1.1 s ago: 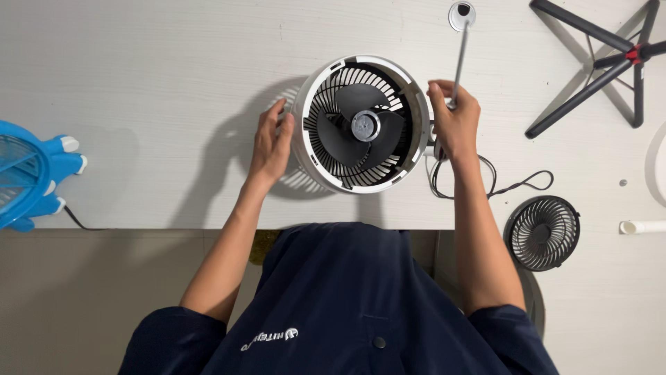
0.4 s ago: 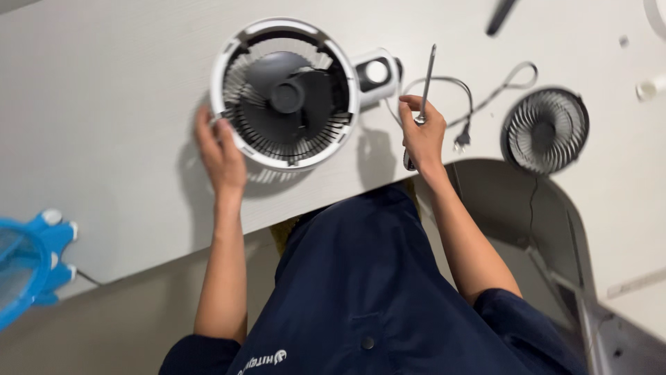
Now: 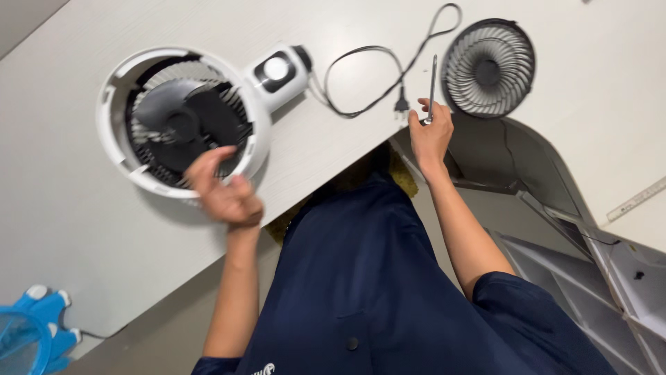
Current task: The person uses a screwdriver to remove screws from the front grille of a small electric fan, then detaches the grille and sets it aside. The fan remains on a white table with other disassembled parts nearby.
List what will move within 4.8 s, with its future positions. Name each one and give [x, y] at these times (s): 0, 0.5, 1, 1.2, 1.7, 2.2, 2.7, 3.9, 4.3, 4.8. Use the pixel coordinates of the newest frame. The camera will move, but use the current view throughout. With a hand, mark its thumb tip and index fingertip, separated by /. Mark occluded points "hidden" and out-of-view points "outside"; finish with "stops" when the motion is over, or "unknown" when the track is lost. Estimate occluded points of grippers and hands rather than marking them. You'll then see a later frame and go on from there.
round black fan grille: [488, 70] [507, 47] [546, 58] [499, 74] [279, 138] [190, 164] [152, 129] [143, 131] [130, 142] [156, 141]
long screwdriver: [431, 107] [472, 97] [625, 94] [630, 70] [381, 68] [281, 104] [261, 83] [254, 99] [249, 79] [245, 69]
left hand: [236, 171]/[211, 154] [442, 109]/[436, 97] [439, 91]/[433, 80] [411, 91]/[404, 73] [231, 176]/[228, 158] [137, 187]/[140, 177] [127, 168]/[106, 154] [111, 154]/[98, 148] [107, 157]/[94, 151] [125, 172]/[123, 171]
right hand: [413, 110]/[420, 99] [470, 100]/[476, 89] [596, 72]/[600, 63] [581, 63]/[572, 62] [346, 73]/[350, 80] [258, 117]/[259, 110] [234, 90]/[237, 83] [236, 108]/[252, 118] [224, 92]/[227, 75] [225, 86]/[236, 89]

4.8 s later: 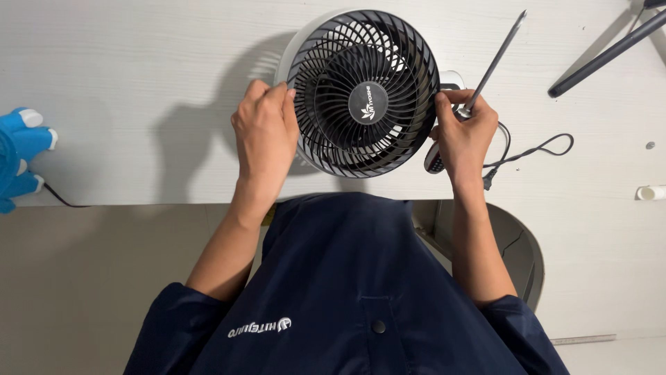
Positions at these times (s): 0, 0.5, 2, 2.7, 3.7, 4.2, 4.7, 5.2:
round black fan grille: [363, 96] [369, 82] [374, 57] stops
long screwdriver: [473, 98] [488, 76] [479, 71] [483, 63] [484, 64] [480, 69] [470, 74] [476, 71]
left hand: [292, 91]/[286, 87] [293, 58]/[289, 75] [301, 41]/[299, 29] [299, 50]/[295, 36] [300, 48]/[297, 37] [301, 48]/[298, 37] [301, 44]/[299, 33] [297, 42]/[296, 32]
right hand: [439, 94]/[440, 102] [451, 74]/[446, 78] [450, 61]/[447, 60] [451, 55]/[450, 52] [452, 59]/[448, 54] [449, 62]/[447, 55] [442, 67]/[449, 55] [447, 64]/[450, 53]

